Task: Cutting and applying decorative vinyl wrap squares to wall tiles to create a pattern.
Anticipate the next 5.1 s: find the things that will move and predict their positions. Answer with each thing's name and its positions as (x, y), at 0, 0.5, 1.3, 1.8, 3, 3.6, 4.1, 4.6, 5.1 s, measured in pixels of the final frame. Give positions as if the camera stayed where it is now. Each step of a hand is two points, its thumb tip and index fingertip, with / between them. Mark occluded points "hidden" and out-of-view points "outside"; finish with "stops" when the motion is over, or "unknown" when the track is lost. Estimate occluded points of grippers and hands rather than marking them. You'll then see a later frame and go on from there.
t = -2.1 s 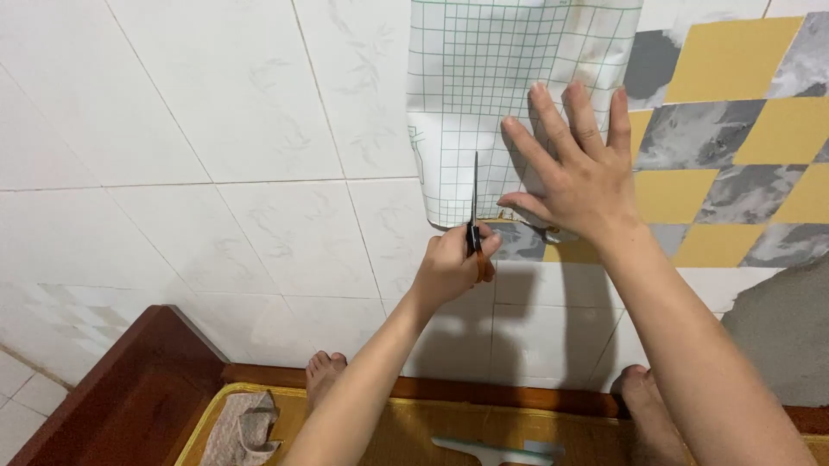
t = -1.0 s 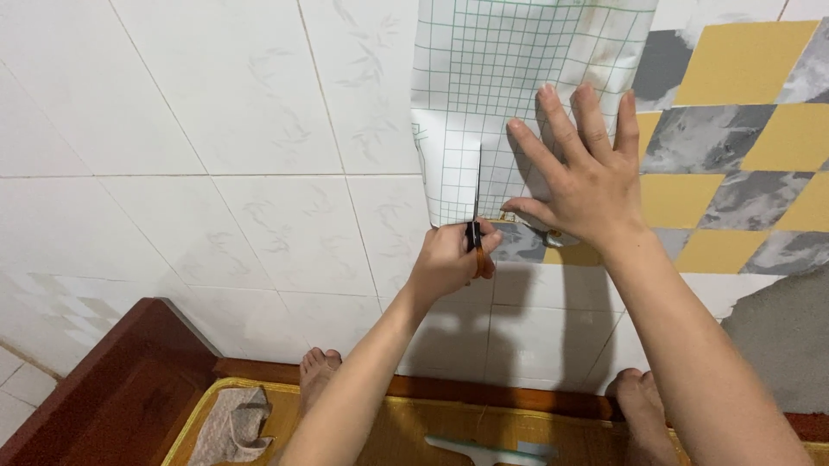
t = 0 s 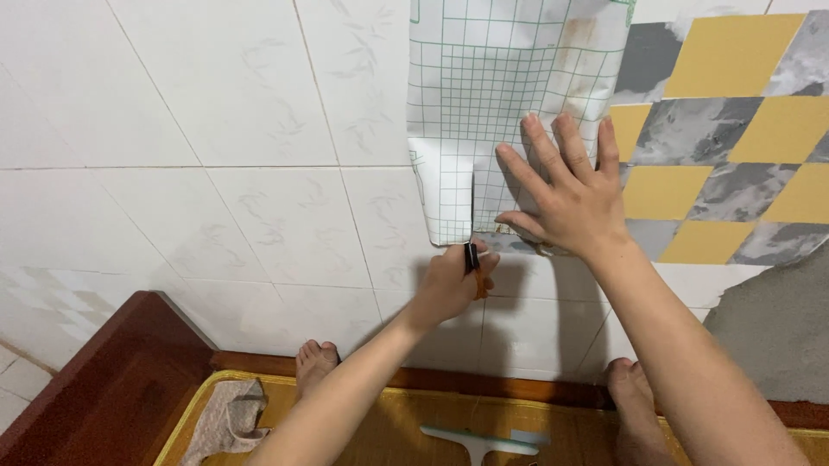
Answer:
orange and black handled scissors: (473, 254) (464, 273) (473, 332) (490, 418) (426, 131) (457, 304) (442, 286) (449, 270) (434, 277)
vinyl wrap sheet with green grid backing: (508, 101) (511, 110) (556, 112) (654, 112) (501, 90) (504, 68) (492, 82) (495, 80) (500, 75)
left hand: (494, 260)/(489, 257) (466, 312)/(457, 283) (437, 354)/(456, 324) (462, 415)/(478, 393) (441, 77)/(430, 86) (466, 333)/(458, 328) (447, 309)/(445, 303) (457, 291)/(453, 284) (449, 294)/(444, 283)
right hand: (492, 212)/(501, 143) (529, 163)/(516, 142) (589, 158)/(566, 103) (619, 142)/(701, 75) (518, 207)/(505, 152) (487, 186)/(489, 107) (483, 182)/(490, 105) (487, 186)/(492, 105) (488, 187)/(494, 107)

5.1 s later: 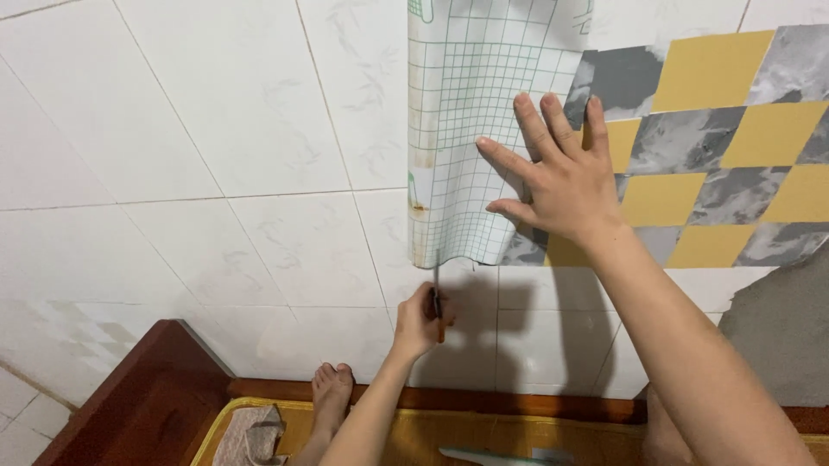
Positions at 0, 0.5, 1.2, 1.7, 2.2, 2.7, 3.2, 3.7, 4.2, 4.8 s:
orange and black handled scissors: (437, 295) (440, 299) (428, 295) (441, 302) (449, 308) (451, 311) (456, 310) (473, 318) (478, 312) (478, 314)
vinyl wrap sheet with green grid backing: (486, 104) (480, 108) (485, 106) (481, 110) (486, 111) (483, 106) (468, 100) (473, 100) (475, 108) (478, 109)
left hand: (452, 312)/(446, 300) (449, 315)/(446, 306) (448, 310)/(446, 300) (455, 322)/(449, 309) (461, 328)/(462, 314) (471, 335)/(473, 316) (474, 334)/(475, 316) (489, 341)/(490, 319) (500, 327)/(497, 314) (500, 330)/(497, 313)
right hand: (481, 206)/(482, 132) (475, 202)/(477, 132) (482, 206)/(480, 136) (483, 202)/(479, 135) (477, 209)/(476, 138) (471, 191)/(504, 128) (483, 193)/(566, 125) (491, 178)/(505, 181) (499, 171)/(509, 177) (500, 170)/(510, 175)

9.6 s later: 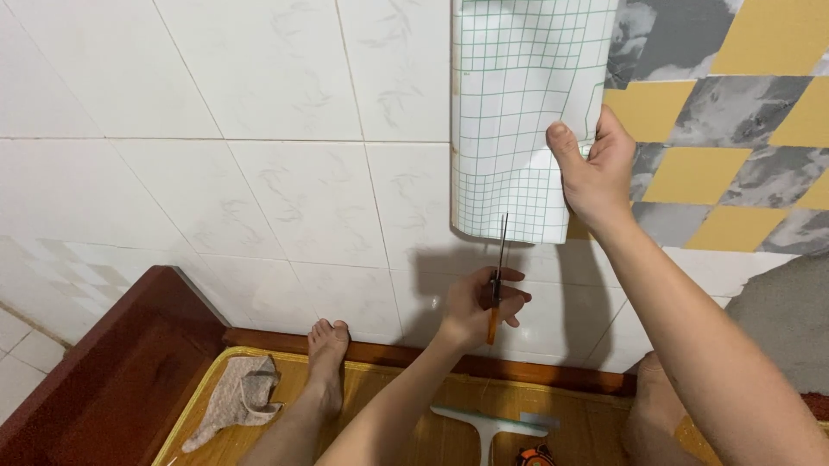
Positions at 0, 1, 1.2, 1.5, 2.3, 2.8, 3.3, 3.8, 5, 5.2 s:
orange and black handled scissors: (497, 278) (500, 274) (500, 272) (500, 272) (501, 268) (501, 264) (503, 260) (502, 257) (500, 244) (501, 242)
vinyl wrap sheet with green grid backing: (531, 54) (536, 56) (538, 55) (538, 56) (536, 59) (529, 63) (531, 70) (531, 70) (550, 70) (549, 71)
left hand: (522, 298)/(521, 278) (525, 293)/(525, 273) (523, 292)/(522, 272) (524, 293)/(523, 273) (525, 286)/(520, 275) (528, 284)/(518, 277) (526, 280)/(516, 271) (524, 278)/(516, 267) (523, 271)/(502, 270) (526, 270)/(505, 262)
right hand: (551, 115)/(560, 123) (556, 111)/(565, 121) (560, 110)/(568, 120) (558, 109)/(566, 120) (555, 111)/(564, 120) (545, 125)/(558, 129) (542, 131)/(557, 136) (543, 140)/(557, 144) (544, 158)/(559, 156) (544, 159)/(559, 157)

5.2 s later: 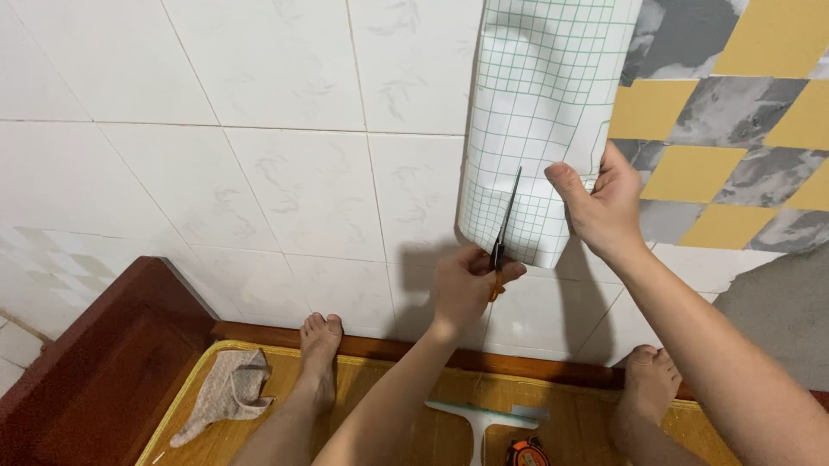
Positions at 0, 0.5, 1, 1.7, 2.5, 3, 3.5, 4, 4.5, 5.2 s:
orange and black handled scissors: (499, 241) (501, 250) (497, 257) (498, 244) (501, 240) (500, 239) (496, 238) (489, 246) (395, 251) (512, 185)
vinyl wrap sheet with green grid backing: (553, 70) (549, 83) (551, 87) (573, 95) (580, 93) (577, 93) (578, 93) (569, 98) (557, 85) (616, 256)
left hand: (524, 269)/(502, 260) (526, 275)/(506, 275) (530, 285)/(494, 254) (500, 273)/(495, 275) (494, 267)/(499, 273) (492, 270)/(491, 282) (490, 265)/(488, 270) (482, 273)/(483, 266) (399, 268)/(392, 236) (505, 239)/(499, 171)
right hand: (545, 158)/(560, 156) (537, 162)/(564, 140) (534, 174)/(555, 156) (545, 177)/(565, 155) (548, 174)/(571, 152) (543, 178)/(566, 156) (542, 179)/(563, 157) (543, 179)/(568, 153) (609, 140)/(636, 136) (588, 250)/(602, 231)

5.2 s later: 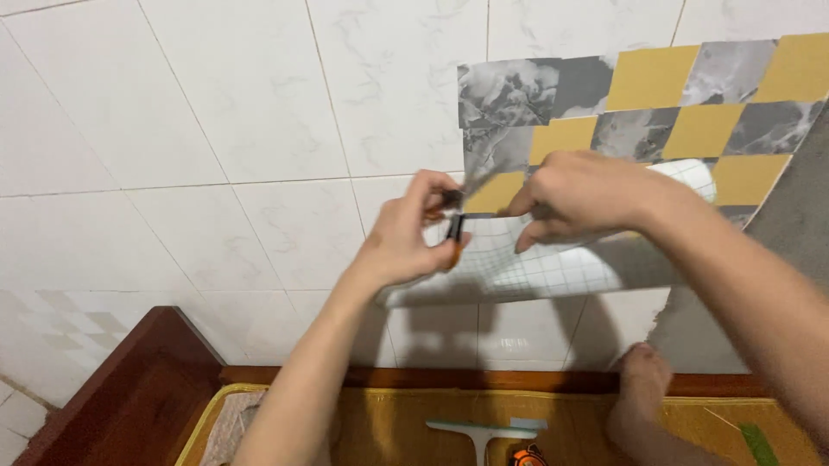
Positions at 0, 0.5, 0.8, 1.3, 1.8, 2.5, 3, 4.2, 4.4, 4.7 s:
orange and black handled scissors: (462, 201) (494, 189) (402, 144) (417, 167) (486, 315) (482, 288) (487, 278) (493, 258) stops
vinyl wrap sheet with green grid backing: (551, 249) (554, 182) (492, 160) (531, 147) (589, 134) (577, 152) (590, 145) (597, 130) stops
left hand: (462, 242)/(452, 192) (465, 205)/(481, 170) (434, 155)/(399, 139) (450, 170)/(414, 160) (501, 343)/(490, 323) (497, 320)/(475, 294) (487, 309)/(472, 294) (478, 291)/(437, 273) stops
right hand: (529, 246)/(538, 231) (550, 174)/(575, 174) (544, 235)/(592, 176) (525, 236)/(528, 198) (564, 212)/(566, 167) (556, 227)/(547, 183) (566, 229)/(574, 164) (565, 216)/(558, 155) stops

